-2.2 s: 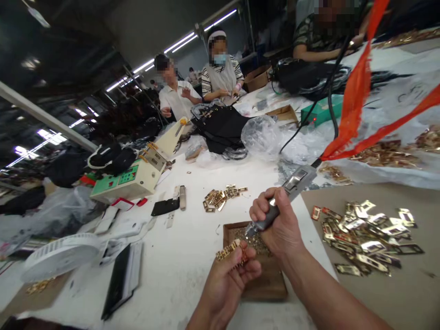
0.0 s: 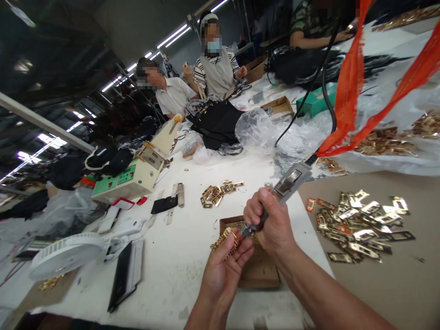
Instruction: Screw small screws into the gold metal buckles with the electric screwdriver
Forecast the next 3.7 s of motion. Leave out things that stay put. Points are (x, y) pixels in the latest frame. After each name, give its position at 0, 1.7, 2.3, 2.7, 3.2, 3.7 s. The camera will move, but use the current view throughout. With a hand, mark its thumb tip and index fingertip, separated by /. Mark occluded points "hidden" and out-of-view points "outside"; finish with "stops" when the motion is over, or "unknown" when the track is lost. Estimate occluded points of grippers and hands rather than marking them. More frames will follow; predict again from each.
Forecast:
handful of gold metal buckles: (225, 242) (276, 214) (225, 242) (225, 241) (226, 240) (230, 240)
left hand: (234, 235)/(236, 230) (305, 213)/(292, 203) (232, 231)/(236, 227) (232, 232)/(235, 227) (234, 232)/(237, 228) (244, 236)/(247, 232)

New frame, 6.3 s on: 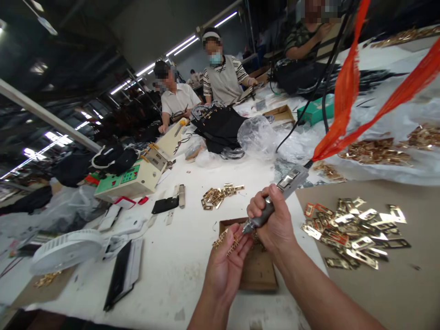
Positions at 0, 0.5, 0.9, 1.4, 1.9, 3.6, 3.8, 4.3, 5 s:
grey electric screwdriver: (276, 198) (277, 198) (277, 198) (283, 195) (282, 197) (265, 194) (265, 194) (267, 194) (260, 197)
handful of gold metal buckles: (225, 241) (226, 238) (222, 239) (231, 239) (231, 242) hidden (349, 224) (292, 225) (219, 226)
left hand: (232, 230)/(237, 226) (233, 228)/(238, 222) (231, 230)/(237, 225) (245, 235)/(249, 226) (247, 236)/(250, 229) unknown
right hand: (272, 184)/(266, 198) (265, 186)/(266, 200) (263, 188)/(265, 203) (274, 184)/(270, 199) (267, 186)/(269, 201) (263, 179)/(255, 189) (262, 179)/(255, 187) (265, 177)/(259, 185) (254, 186)/(248, 196)

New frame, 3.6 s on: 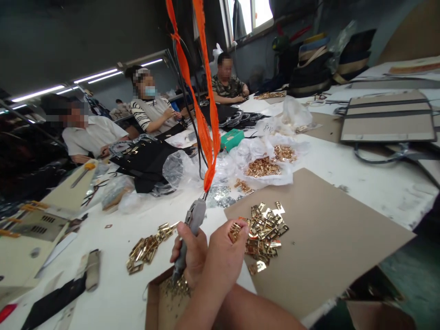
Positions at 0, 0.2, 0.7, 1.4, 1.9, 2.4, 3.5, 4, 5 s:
grey electric screwdriver: (188, 238) (188, 239) (191, 236) (179, 246) (167, 261) (166, 263) (190, 238) (192, 237) (190, 240)
handful of gold metal buckles: hidden (253, 239) (212, 263) (124, 315) (118, 315) (105, 322) (143, 316) stops
right hand: (180, 224)/(179, 235) (179, 224)/(179, 234) (185, 220)/(185, 228) (167, 238)/(169, 249) (138, 284)/(147, 276) (135, 291)/(146, 286) (176, 233)/(186, 242) (176, 233)/(186, 243) (172, 238)/(184, 249)

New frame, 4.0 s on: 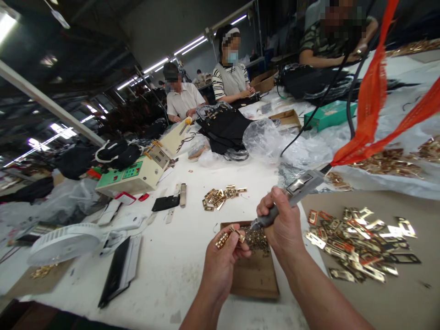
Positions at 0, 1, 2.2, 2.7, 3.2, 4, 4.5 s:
grey electric screwdriver: (289, 199) (288, 200) (290, 200) (281, 200) (281, 199) (278, 204) (279, 204)
handful of gold metal buckles: (228, 238) (229, 238) (236, 243) (238, 243) (312, 226) (227, 244) (229, 244)
left hand: (238, 232)/(239, 226) (240, 233)/(241, 228) (250, 239)/(250, 236) (264, 237)/(262, 230) (335, 227)/(319, 213) (233, 233)/(241, 225) (234, 231)/(242, 222)
right hand: (274, 188)/(275, 202) (271, 191)/(275, 206) (273, 190)/(276, 204) (272, 187)/(268, 201) (293, 195)/(267, 196) (273, 191)/(269, 202) (271, 190)/(269, 205)

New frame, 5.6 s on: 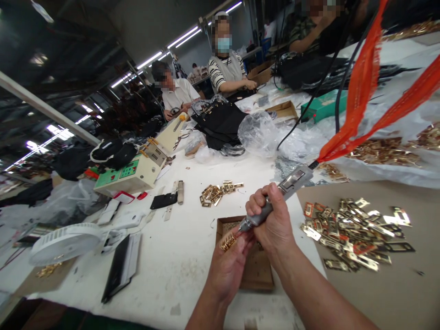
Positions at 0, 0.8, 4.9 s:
handful of gold metal buckles: (228, 241) (228, 241) (233, 198)
left hand: (243, 238)/(246, 225) (243, 239)/(246, 226) (247, 190)/(252, 185)

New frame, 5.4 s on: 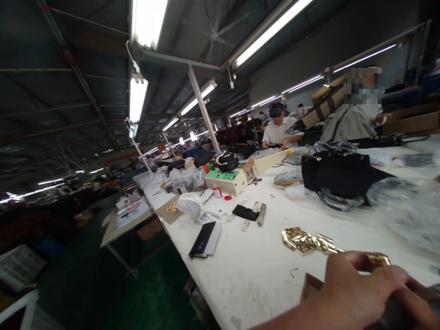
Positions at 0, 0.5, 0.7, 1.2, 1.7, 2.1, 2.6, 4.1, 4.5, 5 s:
grey electric screwdriver: hidden (397, 291) (406, 284) outside outside outside outside outside outside outside
handful of gold metal buckles: (377, 261) (339, 258) (334, 261) (344, 288) (349, 290) (345, 288) (357, 301) outside (420, 307) (336, 292)
left hand: (406, 277)/(400, 274) (347, 248)/(364, 264) (330, 245)/(340, 257) (351, 282)/(356, 290) (356, 285)/(361, 293) (353, 286)/(357, 294) (369, 300)/(372, 310) outside outside (342, 280)/(348, 283)

